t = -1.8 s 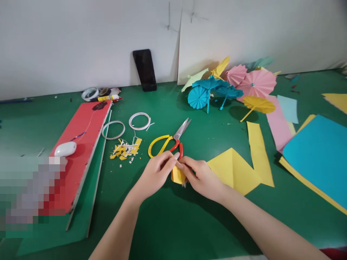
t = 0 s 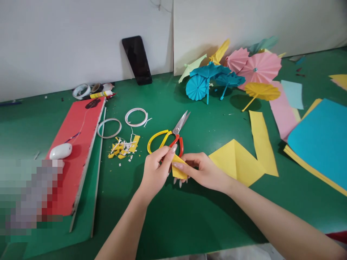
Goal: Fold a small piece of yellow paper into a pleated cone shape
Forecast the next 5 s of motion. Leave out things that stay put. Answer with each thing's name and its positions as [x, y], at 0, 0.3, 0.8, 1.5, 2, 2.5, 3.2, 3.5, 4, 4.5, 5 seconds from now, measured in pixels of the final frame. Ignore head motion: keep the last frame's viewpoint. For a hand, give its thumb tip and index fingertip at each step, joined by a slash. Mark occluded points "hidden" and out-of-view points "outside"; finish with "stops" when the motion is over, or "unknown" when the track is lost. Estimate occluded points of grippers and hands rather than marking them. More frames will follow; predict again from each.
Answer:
small folded yellow paper: [179, 168] [180, 167] [183, 162] [183, 161] [181, 180] [178, 186] [176, 178] [179, 175] [190, 185] [192, 186] [197, 167]
left hand: [173, 150]/[170, 165] [174, 152]/[167, 166] [173, 150]/[165, 165] [174, 151]/[172, 162] [175, 163]/[171, 172] [182, 164]/[174, 174] [178, 156]/[168, 168] [179, 160]/[175, 169] [181, 172]/[179, 180] [182, 178]/[182, 188] [178, 165]/[180, 171]
right hand: [175, 165]/[181, 174] [174, 166]/[179, 174] [177, 158]/[183, 169] [181, 151]/[181, 164] [178, 175]/[175, 172] [181, 176]/[179, 175] [174, 177]/[178, 177] [176, 174]/[183, 177] [178, 169]/[194, 179] [182, 169]/[195, 181] [194, 145]/[214, 160]

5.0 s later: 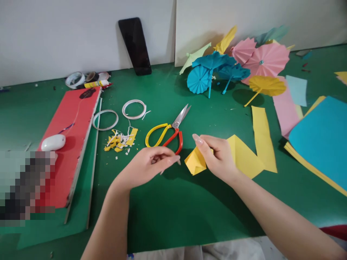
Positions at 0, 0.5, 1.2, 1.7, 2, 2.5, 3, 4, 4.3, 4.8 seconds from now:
small folded yellow paper: [196, 161] [177, 153] [174, 160] [177, 155] [174, 153] [177, 158] [181, 156] [183, 154] stops
left hand: [176, 159]/[178, 165] [177, 157]/[168, 168] [174, 146]/[163, 162] [175, 145]/[175, 157] [172, 144]/[170, 156] [176, 146]/[176, 144] [179, 162]/[179, 154] [179, 151]/[173, 155] [176, 151]/[174, 154] [173, 150]/[172, 143]
right hand: [195, 138]/[214, 155] [179, 151]/[192, 165] [177, 155]/[188, 170] [173, 158]/[180, 173] [171, 163]/[175, 172] [178, 153]/[177, 166] [181, 147]/[181, 156] [176, 166]/[180, 156] [175, 166]/[179, 156] [177, 164]/[181, 157]

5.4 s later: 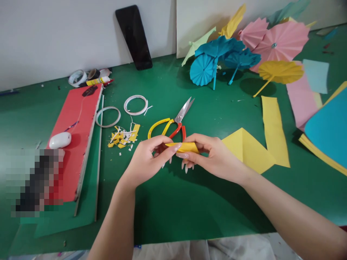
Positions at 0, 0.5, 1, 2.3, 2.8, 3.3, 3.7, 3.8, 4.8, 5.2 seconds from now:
small folded yellow paper: [184, 147] [184, 149] [183, 150] [185, 150] [186, 152] [184, 156] [186, 155] stops
left hand: [176, 147]/[175, 152] [178, 145]/[175, 152] [177, 143]/[171, 155] [181, 149]/[177, 149] [181, 152]/[175, 153] [172, 138]/[174, 154] [175, 146]/[173, 152] [175, 145]/[172, 152] [175, 143]/[171, 151] [173, 139]/[169, 152]
right hand: [179, 158]/[181, 152] [176, 160]/[180, 159] [175, 165]/[178, 159] [175, 159]/[178, 160] [175, 160]/[179, 161] [176, 163]/[182, 165] [176, 163]/[182, 164] [176, 163]/[182, 164] [175, 160]/[181, 160] [177, 160]/[181, 160]

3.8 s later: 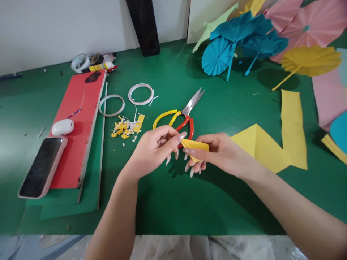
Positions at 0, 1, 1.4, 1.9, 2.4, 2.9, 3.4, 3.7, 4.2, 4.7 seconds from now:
left hand: [183, 137]/[180, 145] [183, 135]/[178, 144] [182, 131]/[176, 145] [184, 131]/[181, 142] [183, 133]/[181, 143] [186, 134]/[181, 145] stops
right hand: [185, 157]/[190, 158] [184, 153]/[189, 154] [186, 153]/[189, 154] [185, 154]/[191, 153] [184, 155]/[188, 157] [185, 158]/[188, 159] [194, 136]/[192, 157] [196, 134]/[193, 157] [185, 154]/[187, 157] [183, 159]/[189, 162]

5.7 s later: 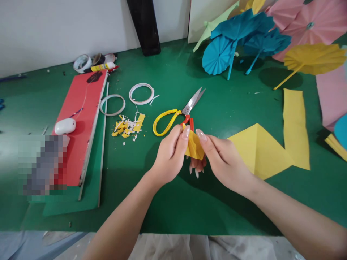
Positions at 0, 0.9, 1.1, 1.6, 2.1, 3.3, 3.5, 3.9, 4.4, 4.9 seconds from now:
small folded yellow paper: [195, 144] [194, 145] [196, 143] [196, 144] [197, 140] [194, 137] stops
left hand: [188, 131]/[184, 146] [187, 133]/[186, 148] [190, 134]/[189, 149] [190, 137]/[189, 150] [192, 134]/[190, 150] [190, 131]/[187, 145] [192, 132]/[190, 147] [193, 133]/[188, 148] [194, 135]/[188, 150] [195, 136]/[189, 151]
right hand: [196, 135]/[197, 158] [195, 138]/[197, 159] [199, 135]/[199, 157] [196, 138]/[196, 159] [201, 133]/[200, 155] [195, 134]/[206, 151] [193, 135]/[206, 151] [198, 135]/[203, 153] stops

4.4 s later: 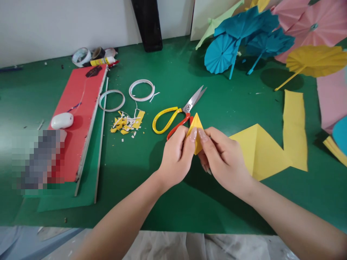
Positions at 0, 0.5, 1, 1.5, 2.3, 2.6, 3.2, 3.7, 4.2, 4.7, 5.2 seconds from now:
small folded yellow paper: [196, 134] [197, 134] [198, 134] [204, 145] [203, 151] [200, 148] [198, 175] [192, 188] hidden hidden hidden
left hand: [194, 133]/[188, 148] [195, 133]/[189, 149] [196, 133]/[188, 150] [207, 141]/[192, 154] [205, 149]/[198, 152] [200, 149]/[196, 147] [202, 191]/[198, 178] [196, 212]/[188, 182] unknown
right hand: [198, 134]/[203, 152] [198, 135]/[202, 152] [199, 136]/[202, 153] [212, 125]/[216, 155] [206, 126]/[216, 149] [204, 130]/[211, 146] [191, 158]/[190, 161] [196, 173]/[189, 165] unknown

